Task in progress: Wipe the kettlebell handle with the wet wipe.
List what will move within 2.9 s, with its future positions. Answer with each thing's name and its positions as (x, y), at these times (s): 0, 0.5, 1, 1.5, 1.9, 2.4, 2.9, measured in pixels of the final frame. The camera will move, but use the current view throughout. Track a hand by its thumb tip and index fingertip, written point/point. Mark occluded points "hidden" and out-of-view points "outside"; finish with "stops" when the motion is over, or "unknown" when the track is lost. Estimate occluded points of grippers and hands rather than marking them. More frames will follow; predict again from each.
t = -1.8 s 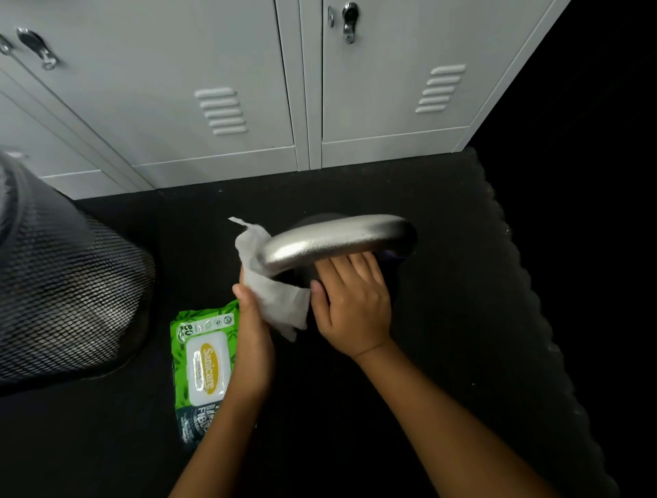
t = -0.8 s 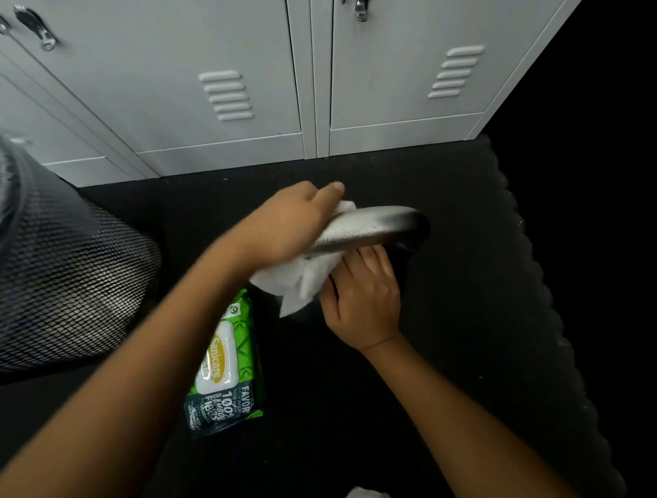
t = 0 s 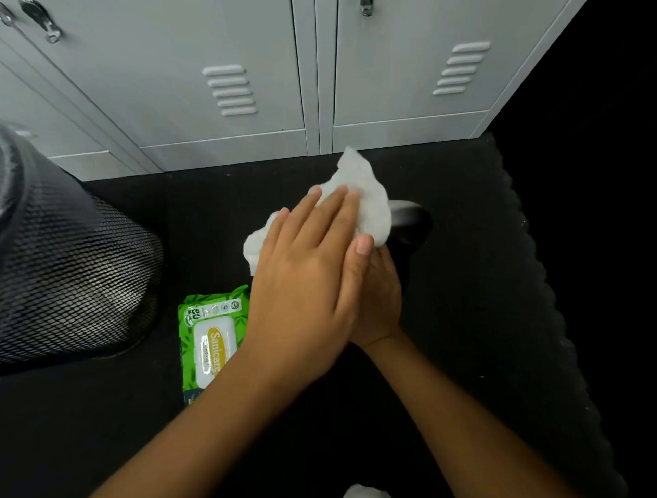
white wet wipe: (334, 207) (332, 230) (331, 248) (355, 235) (317, 268) (271, 265) (280, 266)

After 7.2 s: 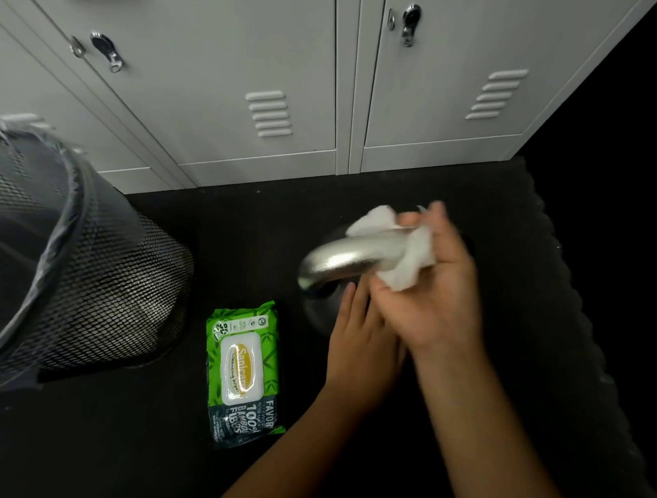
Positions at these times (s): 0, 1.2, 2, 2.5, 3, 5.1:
white wet wipe: hidden (566, 245) (458, 264) (457, 258) (440, 243) (446, 252)

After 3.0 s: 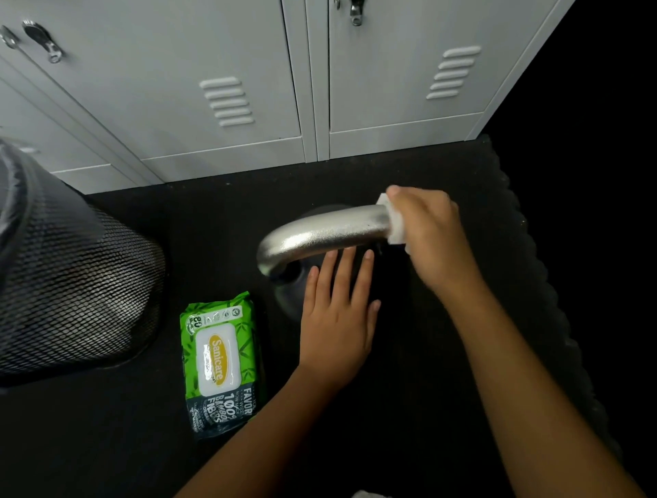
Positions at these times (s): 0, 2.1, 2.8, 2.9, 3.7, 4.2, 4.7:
white wet wipe: (393, 219) (398, 227) (295, 257) (281, 261) (317, 210) (300, 242) (285, 269)
right hand: (393, 182)/(376, 206) (419, 181)/(383, 197) unknown

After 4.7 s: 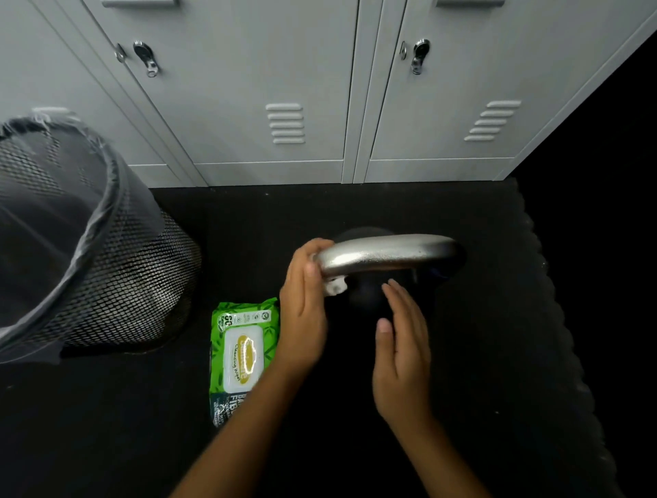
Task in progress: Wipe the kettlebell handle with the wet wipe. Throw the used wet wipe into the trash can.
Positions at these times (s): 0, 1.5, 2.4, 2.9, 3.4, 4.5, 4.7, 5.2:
white wet wipe: (333, 282) hidden (312, 295) (133, 180) hidden hidden hidden hidden
left hand: (313, 262)/(338, 250) (364, 213)/(375, 245) (314, 229)/(324, 229) outside/(66, 95) unknown
right hand: (384, 320)/(386, 284) (352, 335)/(376, 288) (341, 332)/(351, 287) (113, 269)/(134, 29) unknown

